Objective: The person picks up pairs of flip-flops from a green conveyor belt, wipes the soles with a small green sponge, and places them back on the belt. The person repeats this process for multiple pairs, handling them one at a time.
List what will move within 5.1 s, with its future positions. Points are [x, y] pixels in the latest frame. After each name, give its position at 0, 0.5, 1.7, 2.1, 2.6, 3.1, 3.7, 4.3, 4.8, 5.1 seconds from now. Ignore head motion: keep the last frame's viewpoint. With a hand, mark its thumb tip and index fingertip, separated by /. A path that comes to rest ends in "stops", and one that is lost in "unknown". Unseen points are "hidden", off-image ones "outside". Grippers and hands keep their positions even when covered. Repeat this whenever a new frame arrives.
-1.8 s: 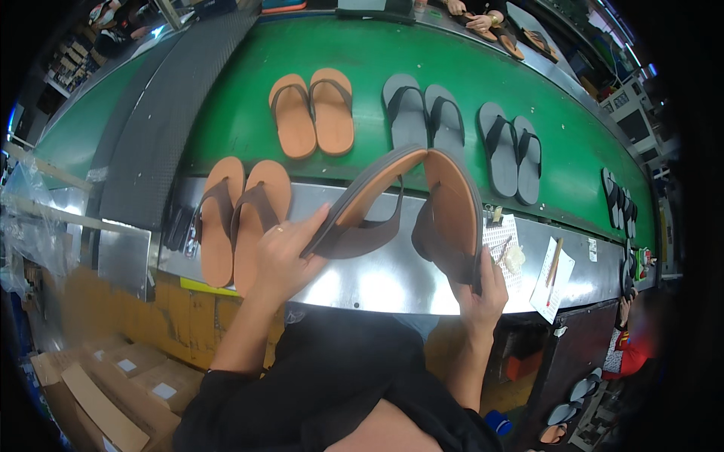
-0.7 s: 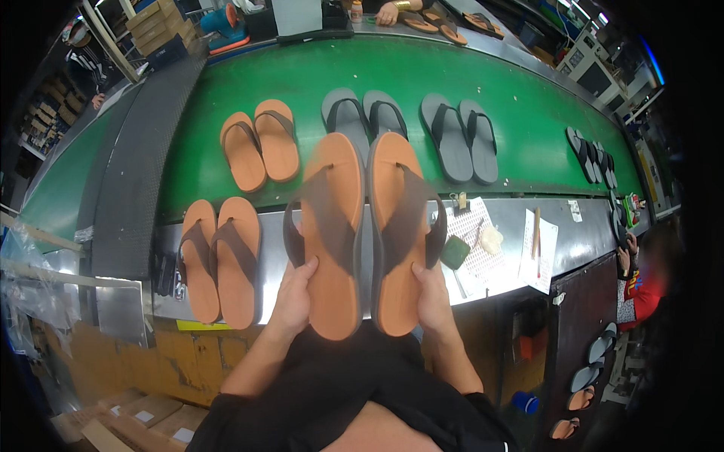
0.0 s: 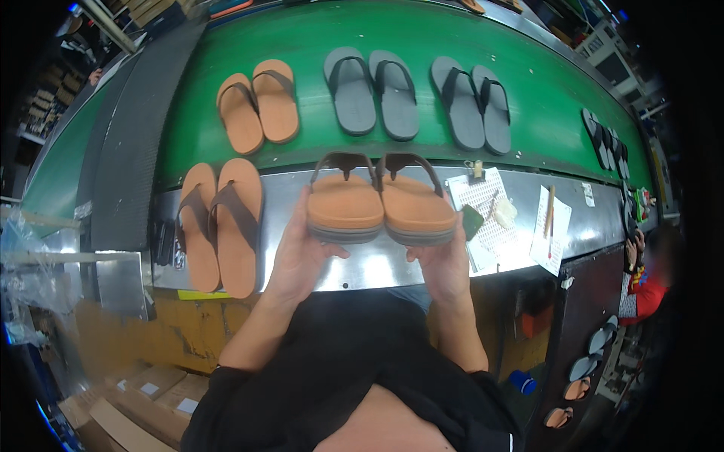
orange flip-flop with brown strap, left foot: [344, 203] [335, 209] [333, 215] [333, 215] [322, 220] [325, 220] [310, 225] [319, 221] [303, 211] [298, 208]
orange flip-flop with brown strap, right foot: [415, 206] [402, 215] [398, 201] stops
left hand: [295, 211]/[314, 186] [294, 219]/[300, 179] [325, 226]/[349, 207] [330, 226]/[356, 203] [343, 239]/[361, 216] [345, 243]/[363, 215] [347, 252]/[355, 218] [342, 242]/[360, 217] [325, 230]/[345, 205] [321, 229]/[338, 200]
right hand: [459, 211]/[435, 188] [437, 230]/[422, 201] [369, 266]/[414, 194] [373, 263]/[407, 191] [418, 231]/[407, 201] [440, 208]/[409, 189] [426, 223]/[409, 199] [426, 213]/[394, 200] [390, 256]/[402, 198] [389, 246]/[398, 206]

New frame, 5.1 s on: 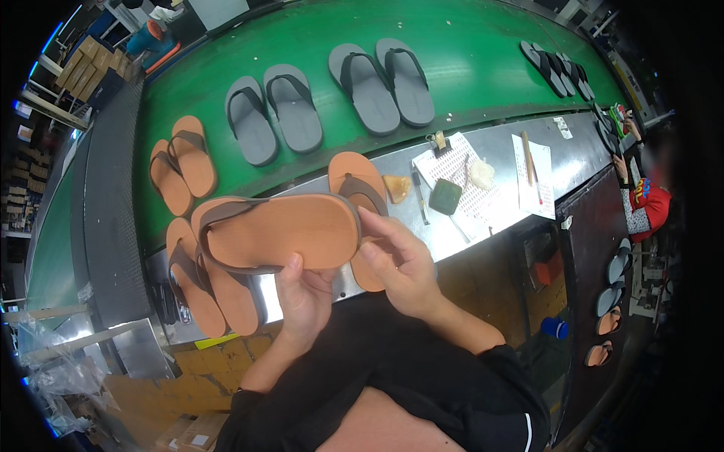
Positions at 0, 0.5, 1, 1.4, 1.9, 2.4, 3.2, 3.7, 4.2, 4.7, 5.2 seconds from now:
orange flip-flop with brown strap, left foot: [278, 233] [245, 246] [305, 226] [303, 196] [168, 174] [69, 211] stops
orange flip-flop with brown strap, right foot: [362, 207] [362, 207] [368, 217] [352, 202] [221, 157] [82, 177] stops
orange flip-flop with brown strap, left foot: [170, 179] [170, 179] [170, 179] [170, 179] [153, 193] [147, 198] [186, 193] [284, 221] [293, 229] [304, 234] [311, 231]
orange flip-flop with brown strap, right foot: [193, 156] [193, 156] [193, 156] [193, 156] [193, 156] [193, 156] [187, 194] [344, 221] [343, 222] [337, 223] [326, 224]
left hand: [292, 255]/[303, 220] [309, 265]/[291, 237] [323, 261]/[295, 245] [331, 227]/[311, 209] [148, 213]/[124, 198] [152, 165]/[147, 171] [237, 200]/[227, 203] [336, 238]/[295, 207] [318, 232]/[272, 200] [301, 246]/[273, 225] [293, 252]/[273, 229]
right hand: [363, 251]/[360, 209] [371, 242]/[371, 234] [394, 226]/[399, 216] [387, 215]/[379, 208] [383, 220]/[377, 215] [377, 224]/[376, 219] [343, 228]/[344, 194] [379, 233]/[387, 206] [378, 234]/[383, 205] [364, 227]/[372, 196] [342, 228]/[345, 186]

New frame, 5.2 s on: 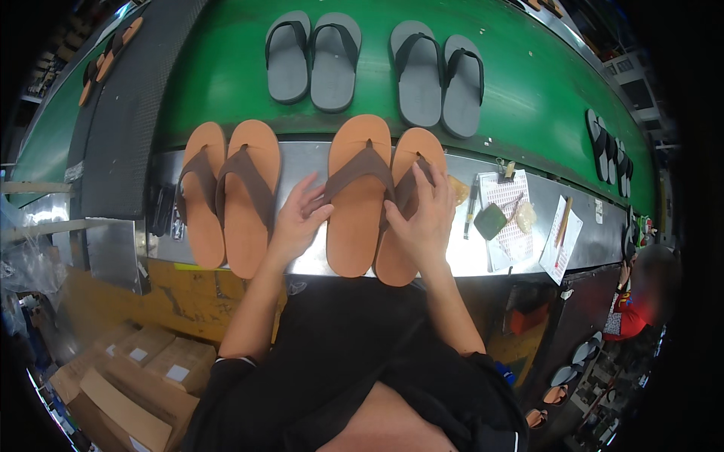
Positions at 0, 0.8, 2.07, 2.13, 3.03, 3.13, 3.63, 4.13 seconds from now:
orange flip-flop with brown strap, left foot: [358, 195] [358, 195] [356, 194] [354, 199] [370, 143] [368, 144] [353, 194] [368, 192]
orange flip-flop with brown strap, right foot: [409, 206] [409, 207] [411, 206] [409, 210] [469, 171] [463, 170] [412, 204] [421, 198]
left hand: [329, 209]/[315, 175] [485, 384]/[499, 383] [353, 229]/[334, 199] [346, 224]/[322, 198] [359, 199]/[343, 153] [353, 188]/[339, 150] [352, 227]/[328, 194] [350, 200]/[367, 192]
right hand: [391, 207]/[416, 168] [391, 202]/[411, 169] [419, 240]/[445, 219] [417, 241]/[438, 222] [466, 217]/[482, 190] [466, 214]/[477, 186] [418, 232]/[435, 211] [438, 216]/[413, 208]

